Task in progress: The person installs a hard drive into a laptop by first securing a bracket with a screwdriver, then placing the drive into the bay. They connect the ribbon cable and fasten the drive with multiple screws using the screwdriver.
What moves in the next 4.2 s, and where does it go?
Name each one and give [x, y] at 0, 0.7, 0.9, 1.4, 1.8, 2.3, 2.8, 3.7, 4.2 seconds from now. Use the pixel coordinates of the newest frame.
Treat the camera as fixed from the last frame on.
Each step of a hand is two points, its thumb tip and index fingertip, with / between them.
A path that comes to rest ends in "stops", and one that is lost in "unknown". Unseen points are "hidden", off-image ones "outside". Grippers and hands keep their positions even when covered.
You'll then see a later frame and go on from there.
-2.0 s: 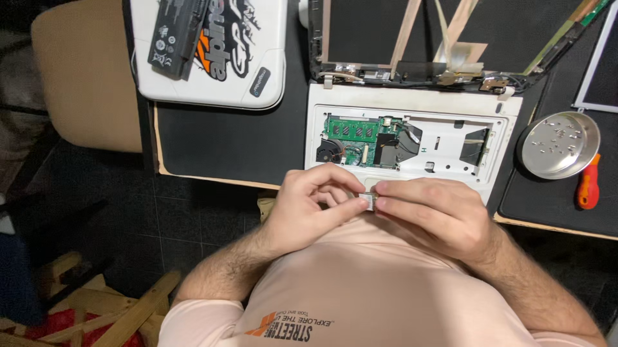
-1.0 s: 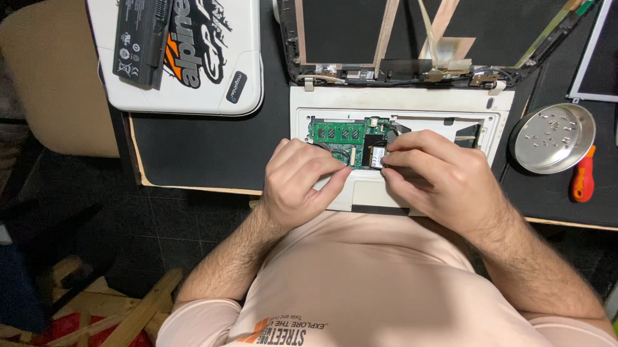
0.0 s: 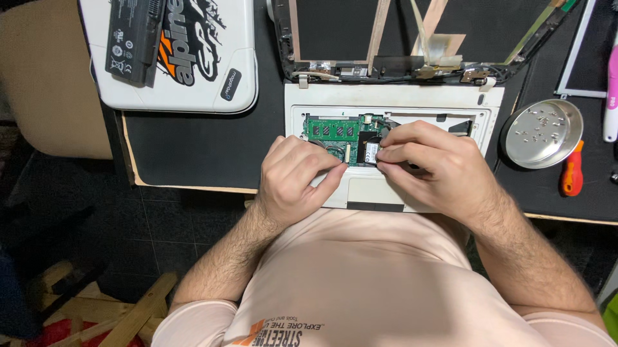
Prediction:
small wireless card with white label: [372, 153] [372, 152] [371, 149] [376, 147] [374, 147] [377, 145] stops
red and orange screwdriver: [573, 171] [573, 171] [573, 171] [573, 171] [612, 190] outside outside outside outside
left hand: [344, 160]/[335, 166] [363, 180]/[356, 172] [373, 182]/[371, 162] [385, 180]/[379, 161] [380, 180]/[377, 162] [382, 171]/[379, 160] [385, 173]/[382, 162] [382, 168]/[381, 161] [386, 167]/[383, 161]
right hand: [378, 162]/[381, 160] [387, 156]/[393, 160] [408, 166]/[417, 172] [566, 177]/[591, 177] [612, 191]/outside outside [613, 139]/outside [607, 134]/outside outside

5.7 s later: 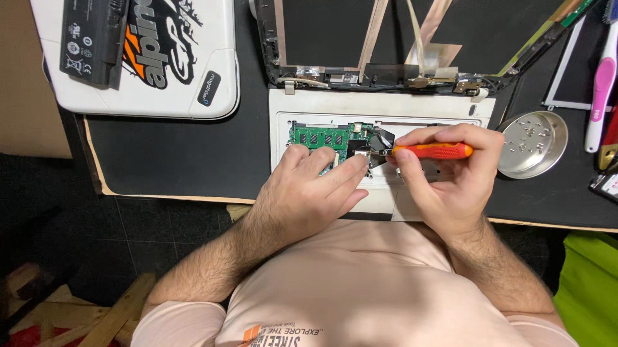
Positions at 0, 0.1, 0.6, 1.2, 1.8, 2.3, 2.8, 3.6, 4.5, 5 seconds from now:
red and orange screwdriver: [428, 151] [426, 151] [426, 152] [425, 155] [415, 160] [410, 163] [397, 171] [395, 171] [398, 172] [398, 166]
right hand: [401, 150]/[446, 142] [399, 150]/[444, 142] [401, 150]/[440, 141] [402, 151]/[440, 144] [387, 153]/[421, 146] [392, 157]/[421, 140] [378, 171]/[404, 173] [388, 167]/[412, 175] [384, 165]/[409, 176] [380, 164]/[411, 166]

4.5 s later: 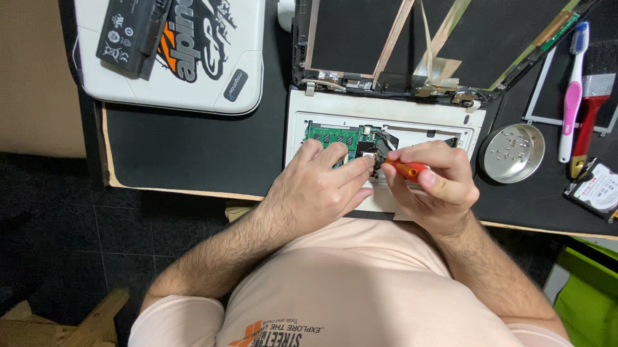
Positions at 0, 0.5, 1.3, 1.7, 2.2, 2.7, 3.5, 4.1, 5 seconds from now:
red and orange screwdriver: [404, 169] [411, 168] [424, 183] [402, 167] [396, 164] [395, 162] [394, 162] [395, 162] [439, 178]
left hand: [371, 188]/[365, 173] [372, 186]/[367, 172] [378, 153]/[369, 157] [380, 157]/[369, 158] [376, 189]/[366, 174] [376, 193]/[374, 175] [375, 194]/[370, 178] [381, 193]/[371, 170] [382, 191]/[377, 175]
right hand: [388, 164]/[416, 170] [385, 164]/[418, 161] [390, 162]/[391, 159] [385, 159]/[388, 158] [386, 158]/[388, 159] [384, 162]/[390, 162] [386, 159]/[388, 159] [385, 160]/[387, 159] [412, 174]/[413, 162]

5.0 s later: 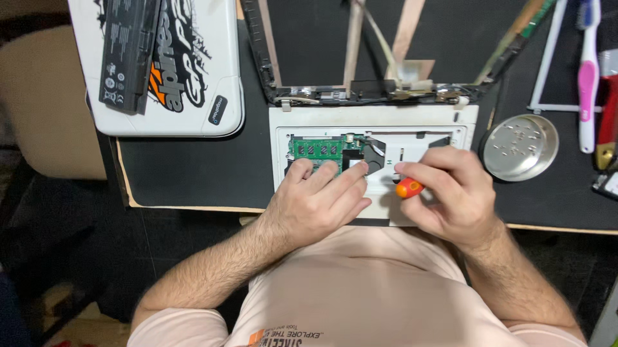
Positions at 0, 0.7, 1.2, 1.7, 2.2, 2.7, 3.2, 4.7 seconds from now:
red and orange screwdriver: [408, 186] [495, 187] [512, 184] stops
laptop hard drive in black bracket: [607, 184] [607, 184] [607, 184] [534, 192] [425, 203] [405, 212] [413, 170] [405, 161]
left hand: [368, 198]/[365, 182] [371, 195]/[372, 188] [385, 218]/[383, 158] [388, 219]/[375, 162] [410, 216]/[400, 209] [377, 215]/[382, 185] [358, 175]/[357, 167] [358, 164]/[354, 143]
right hand: [402, 178]/[401, 167] [490, 195]/[477, 191] [607, 199]/outside unknown

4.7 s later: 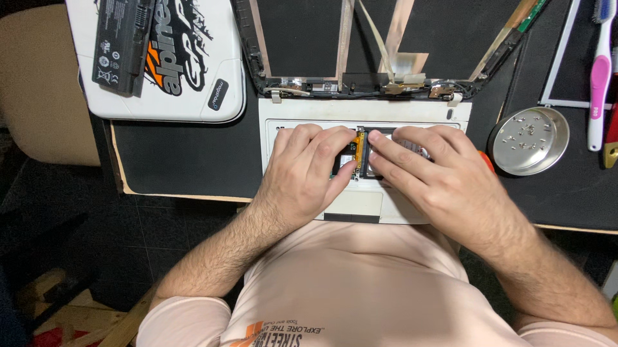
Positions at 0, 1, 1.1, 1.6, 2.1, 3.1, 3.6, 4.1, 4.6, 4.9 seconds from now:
red and orange screwdriver: [488, 162] [488, 162] [488, 162] [488, 162] [488, 162] outside outside stops
laptop hard drive in black bracket: [398, 154] [404, 156] [404, 155] [405, 154] [416, 155] [420, 153] [419, 152] [423, 151] stops
left hand: [352, 156]/[349, 134] [362, 163]/[363, 150] [362, 164]/[363, 150] [369, 170]/[367, 148] [385, 196]/[372, 158] [375, 186]/[375, 160] stops
right hand: [389, 170]/[376, 155] [431, 159]/[447, 163] [440, 155]/[443, 164] [440, 154]/[439, 163] [457, 170]/[458, 172] outside [599, 145]/outside [593, 143]/outside stops

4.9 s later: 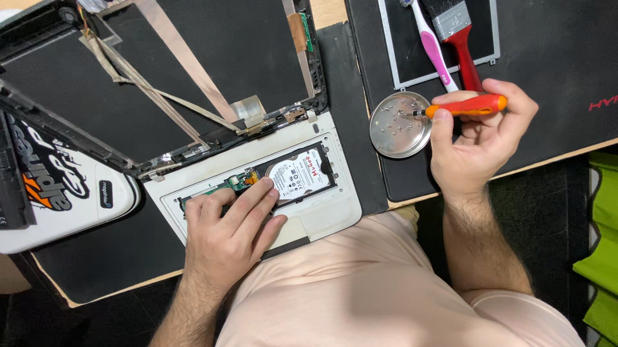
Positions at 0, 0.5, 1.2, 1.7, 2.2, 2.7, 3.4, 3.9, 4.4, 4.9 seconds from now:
red and orange screwdriver: [464, 107] [472, 106] [481, 108] [289, 147] [281, 144] [281, 147] [236, 182] [240, 178] hidden hidden
laptop hard drive in black bracket: [298, 173] [297, 175] [293, 176] [287, 181] [286, 178] [285, 181] [276, 195] [275, 199] stops
left hand: [284, 212]/[274, 192] [282, 212]/[273, 193] [281, 212]/[271, 194] [281, 214]/[265, 196] [285, 215]/[267, 197] [284, 216]/[266, 197] [277, 216]/[264, 199] [277, 216]/[260, 193] stops
right hand: [443, 106]/[487, 88] [453, 102]/[497, 87] [463, 111]/[507, 84] [280, 159]/[292, 125] [274, 150]/[284, 127] [273, 152]/[284, 131] [254, 169]/[267, 181] [260, 167]/[273, 177] [262, 163]/[261, 183] [275, 165]/[272, 180]

